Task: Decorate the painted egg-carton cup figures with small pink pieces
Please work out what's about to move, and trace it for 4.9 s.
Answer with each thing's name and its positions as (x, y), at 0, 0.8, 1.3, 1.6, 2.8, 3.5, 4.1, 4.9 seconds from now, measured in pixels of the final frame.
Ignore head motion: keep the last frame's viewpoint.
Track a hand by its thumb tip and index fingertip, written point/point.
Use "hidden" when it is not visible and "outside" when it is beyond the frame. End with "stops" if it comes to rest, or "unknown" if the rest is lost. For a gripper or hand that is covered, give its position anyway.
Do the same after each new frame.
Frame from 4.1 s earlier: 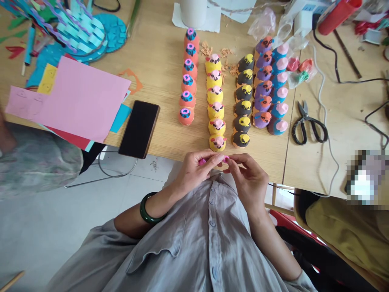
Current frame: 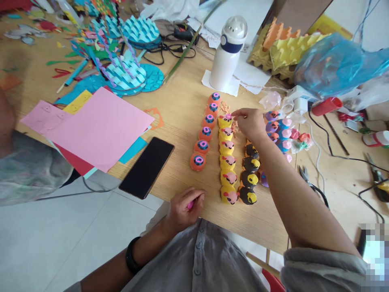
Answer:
pink clay lump: (190, 205) (198, 201) (199, 206) (219, 229) (228, 223) (231, 226) (214, 216) (229, 228)
small pink clay piece: hidden hidden hidden hidden hidden hidden (247, 222) (252, 230)
left hand: (202, 195)/(208, 195) (212, 194)/(217, 189) (207, 195)/(215, 184) (225, 215)/(235, 194) (234, 234)/(235, 215) (232, 228)/(233, 217) (217, 212)/(221, 214) (254, 235)/(251, 232)
right hand: (242, 118)/(233, 115) (231, 196)/(232, 181) (237, 220)/(235, 208) (213, 236)/(216, 223) (233, 231)/(233, 226) (230, 234)/(233, 225) (252, 229)/(244, 220) (260, 230)/(245, 242)

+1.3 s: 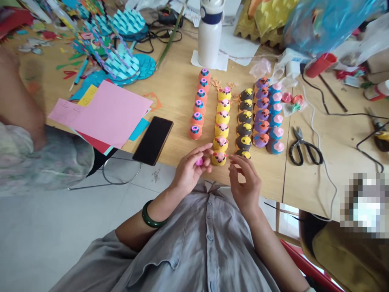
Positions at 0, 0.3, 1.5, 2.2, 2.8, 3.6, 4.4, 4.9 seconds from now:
pink clay lump: (199, 162) (214, 171) (223, 170) (226, 171) (210, 164) (224, 174) stops
small pink clay piece: hidden hidden hidden hidden (238, 166) (243, 173) (245, 173) (248, 173)
left hand: (204, 152)/(211, 144) (217, 157)/(226, 144) (227, 174)/(229, 164) (226, 171)/(227, 167) (212, 160)/(216, 163) (245, 175)/(244, 176) (247, 175)/(249, 174) (244, 173)/(247, 177)
right hand: (231, 168)/(227, 157) (211, 179)/(211, 167) (228, 174)/(228, 172) (226, 178)/(228, 171) (242, 168)/(237, 166) (250, 170)/(239, 184) (251, 182)/(246, 168) (248, 177)/(247, 170)

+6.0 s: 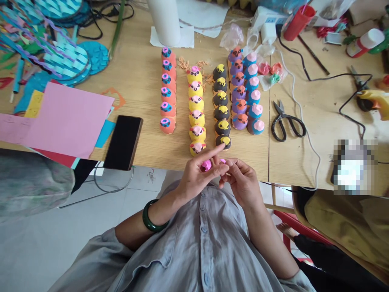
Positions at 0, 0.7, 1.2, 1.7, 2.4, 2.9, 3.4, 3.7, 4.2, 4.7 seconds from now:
pink clay lump: (207, 165) (203, 166) (203, 165) (202, 165) (197, 164) (200, 166) (196, 163) stops
small pink clay piece: (222, 161) (219, 157) (218, 158) (217, 157) (217, 159) (216, 157) (215, 158) (214, 154) (213, 155) (211, 156)
left hand: (228, 164)/(230, 153) (223, 160)/(229, 157) (223, 161)/(227, 154) (223, 162)/(225, 158) (218, 158)/(221, 156) (222, 161)/(224, 160) (217, 156)/(219, 156) (216, 156)/(219, 154) (221, 161)/(222, 154) (219, 160)/(220, 161)
right hand: (227, 161)/(222, 167) (234, 156)/(227, 152) (223, 161)/(220, 166) (224, 159)/(220, 167) (223, 158)/(218, 168) (221, 160)/(217, 170) (220, 160)/(215, 170) (217, 163)/(215, 166) (220, 160)/(217, 170) (220, 158)/(215, 168)

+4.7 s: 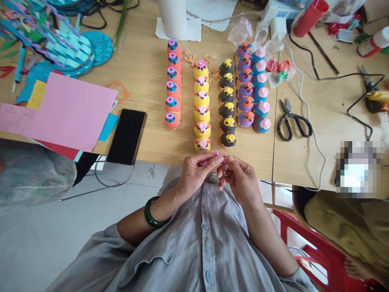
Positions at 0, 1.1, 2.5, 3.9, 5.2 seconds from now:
small pink clay piece: (218, 153) (223, 157) stops
left hand: (226, 158)/(226, 159) (219, 152)/(223, 154) (222, 160)/(224, 164) (219, 159)/(224, 156) (220, 163)/(224, 158)
right hand: (227, 155)/(221, 165) (225, 158)/(224, 157) (226, 163)/(220, 152) (225, 158)/(223, 161) (225, 157)/(224, 163)

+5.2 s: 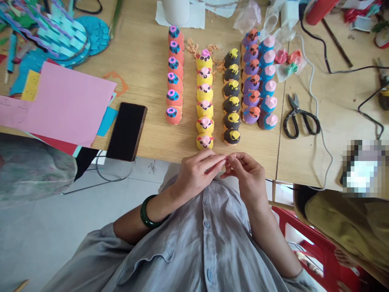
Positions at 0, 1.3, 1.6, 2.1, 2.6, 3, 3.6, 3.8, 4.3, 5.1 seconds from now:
pink clay lump: hidden (200, 159) (196, 158) (172, 150) stops
small pink clay piece: (227, 158) (223, 154) (220, 153) (223, 108) (210, 65) (209, 65) (206, 69) (206, 68) (204, 65) (200, 66)
left hand: (223, 161)/(228, 156) (221, 152)/(223, 155) (214, 149)/(219, 147) (186, 139)/(192, 139) stops
right hand: (229, 155)/(228, 161) (222, 158)/(221, 161) (220, 153)/(220, 159) (223, 105)/(224, 114) (215, 64)/(215, 76) (213, 61)/(214, 70) (210, 65)/(211, 73) (214, 69)/(208, 69) (215, 66)/(202, 59) (214, 72)/(198, 67)

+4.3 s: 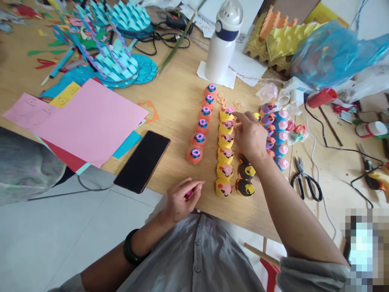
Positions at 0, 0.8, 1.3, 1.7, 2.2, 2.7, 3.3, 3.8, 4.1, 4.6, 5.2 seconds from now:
pink clay lump: (189, 194) (189, 193) (195, 198) (213, 220) (224, 221) (225, 219) (225, 220) (226, 221) (225, 222) (213, 205) (211, 214)
left hand: (200, 185)/(206, 184) (201, 185)/(207, 184) (197, 184)/(208, 172) (220, 204)/(224, 180) (230, 222)/(232, 211) (229, 225)/(229, 212) (229, 225)/(227, 213) (228, 222)/(226, 215) (229, 223)/(226, 219) (215, 203)/(218, 195) (218, 207)/(217, 216)
right hand: (242, 126)/(231, 116) (240, 130)/(226, 122) (212, 197)/(201, 191) (214, 222)/(212, 215) (230, 224)/(230, 215) (226, 224)/(226, 222) (224, 230)/(228, 218) (226, 229)/(226, 222) (224, 229)/(223, 224) (244, 222)/(237, 215) (247, 222)/(235, 221)

